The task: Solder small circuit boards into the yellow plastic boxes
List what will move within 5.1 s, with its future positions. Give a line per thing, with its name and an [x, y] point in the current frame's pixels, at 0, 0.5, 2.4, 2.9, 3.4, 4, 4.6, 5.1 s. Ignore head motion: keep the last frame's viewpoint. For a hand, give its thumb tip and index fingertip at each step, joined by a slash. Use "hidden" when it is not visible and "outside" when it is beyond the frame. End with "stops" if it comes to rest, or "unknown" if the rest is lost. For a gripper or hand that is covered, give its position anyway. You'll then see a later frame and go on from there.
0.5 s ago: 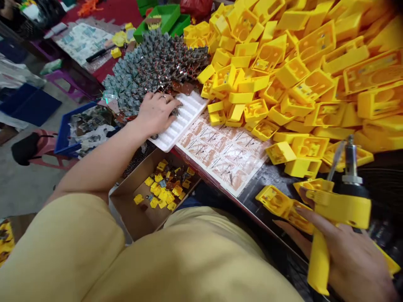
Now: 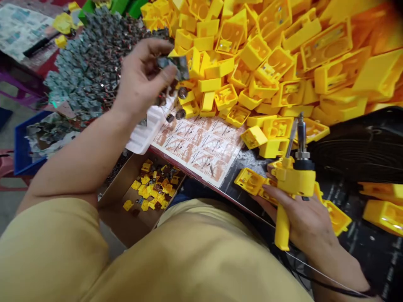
yellow soldering gun: [295, 183] [289, 179] [333, 251] [321, 250] [310, 248] [317, 230] [331, 232] [306, 230]
bunch of small wired circuit boards: [174, 70] [214, 134] stops
left hand: [181, 73]/[174, 56] [237, 97]/[227, 87] [232, 177]/[227, 180] [233, 178]/[226, 179] [233, 177]/[227, 178] [238, 176]/[229, 177] [232, 170]/[229, 171] [242, 170]/[234, 171]
right hand: [258, 194]/[258, 187] [255, 197]/[256, 184] [322, 266]/[359, 255] unknown

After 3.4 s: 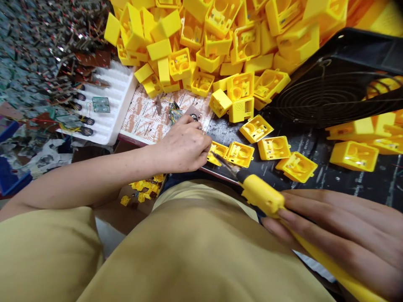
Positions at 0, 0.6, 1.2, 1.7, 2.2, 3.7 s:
yellow soldering gun: [264, 196] [270, 178] [287, 178] [265, 182] [259, 180] [296, 118]
yellow plastic box: [217, 154] [217, 154] [217, 154] [217, 154] [217, 154] [214, 170]
yellow plastic box: [240, 154] [240, 154] [240, 154] [240, 154] [240, 154] [242, 142]
left hand: [203, 150]/[198, 152] [205, 147]/[200, 150] [200, 143]/[199, 145] [210, 141]/[204, 144] [210, 142]/[203, 144] [215, 179]/[219, 163]
right hand: [265, 221]/[275, 221] [272, 196]/[288, 173] [291, 196]/[307, 171] [272, 197]/[270, 194] [257, 199]/[265, 195] [237, 155]/[241, 140]

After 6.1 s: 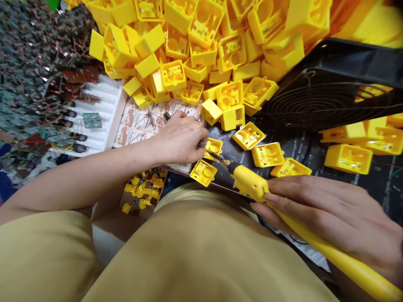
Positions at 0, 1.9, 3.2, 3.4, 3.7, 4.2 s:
yellow soldering gun: [253, 185] hidden hidden [386, 154] [251, 129] [256, 150]
yellow plastic box: [249, 136] [249, 136] [249, 136] [249, 136] [239, 136] [240, 165]
left hand: [201, 147]/[195, 149] [199, 140]/[198, 144] [200, 140]/[197, 141] [199, 139]/[196, 141] [202, 141]/[199, 141] [152, 126]/[163, 125]

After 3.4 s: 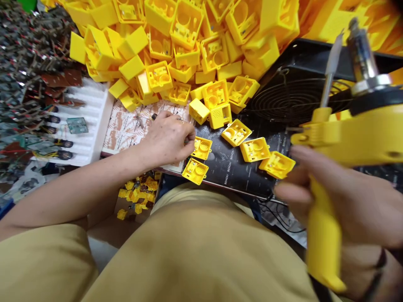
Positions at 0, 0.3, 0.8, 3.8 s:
yellow soldering gun: [346, 143] [235, 127] [241, 147] [251, 198]
yellow plastic box: [237, 133] [225, 135] [228, 163] [215, 155]
left hand: [189, 140]/[186, 141] [192, 141]/[189, 142] [140, 129]/[151, 128] [202, 154]/[197, 157]
right hand: [263, 181]/[271, 158] [233, 144]/[224, 143] [231, 175]/[225, 168] [263, 222]/[268, 223]

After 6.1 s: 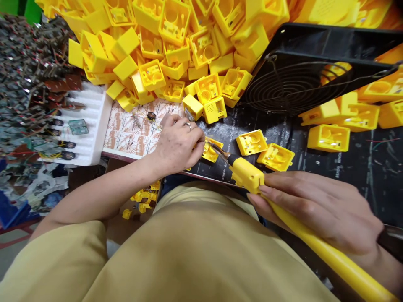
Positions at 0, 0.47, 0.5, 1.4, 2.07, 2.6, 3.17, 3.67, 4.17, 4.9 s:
yellow soldering gun: [249, 177] [337, 145] [324, 140] [265, 147] [248, 145] [266, 144] [247, 141] [255, 163] [265, 190] [280, 186]
yellow plastic box: [251, 143] [251, 143] [251, 143] [235, 168] [219, 164] [215, 158] stops
bunch of small wired circuit boards: hidden hidden hidden [173, 136] [163, 141] [176, 141] [177, 133] hidden hidden hidden
left hand: [202, 140]/[199, 142] [203, 139]/[199, 141] [203, 140]/[200, 141] [158, 126]/[160, 124] [146, 111]/[155, 117] [170, 143]/[177, 137] [189, 148]/[188, 150] [206, 147]/[201, 150] stops
right hand: [256, 193]/[265, 196] [278, 177]/[282, 154] [276, 171]/[270, 155] [228, 179]/[223, 169] [221, 173]/[221, 162] [228, 175]/[233, 161] [216, 174]/[221, 157] unknown

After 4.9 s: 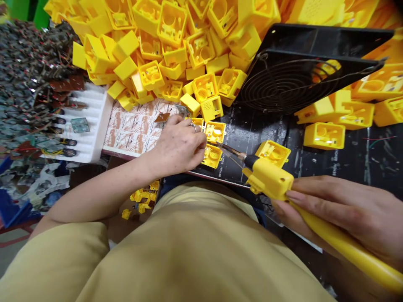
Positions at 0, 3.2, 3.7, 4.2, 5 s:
yellow soldering gun: [272, 180] [284, 147] [297, 157] [285, 188] [246, 186]
yellow plastic box: [273, 154] [234, 157] [209, 154] stops
bunch of small wired circuit boards: hidden [174, 141] [165, 136] [157, 131] [157, 131]
left hand: [202, 146]/[196, 149] [149, 123]/[155, 127] [193, 148]/[194, 150] [195, 151]/[193, 155] [195, 153]/[189, 158]
right hand: [279, 201]/[281, 196] [238, 168]/[237, 159] [250, 178]/[256, 173] [283, 208]/[304, 182] [253, 205]/[257, 206]

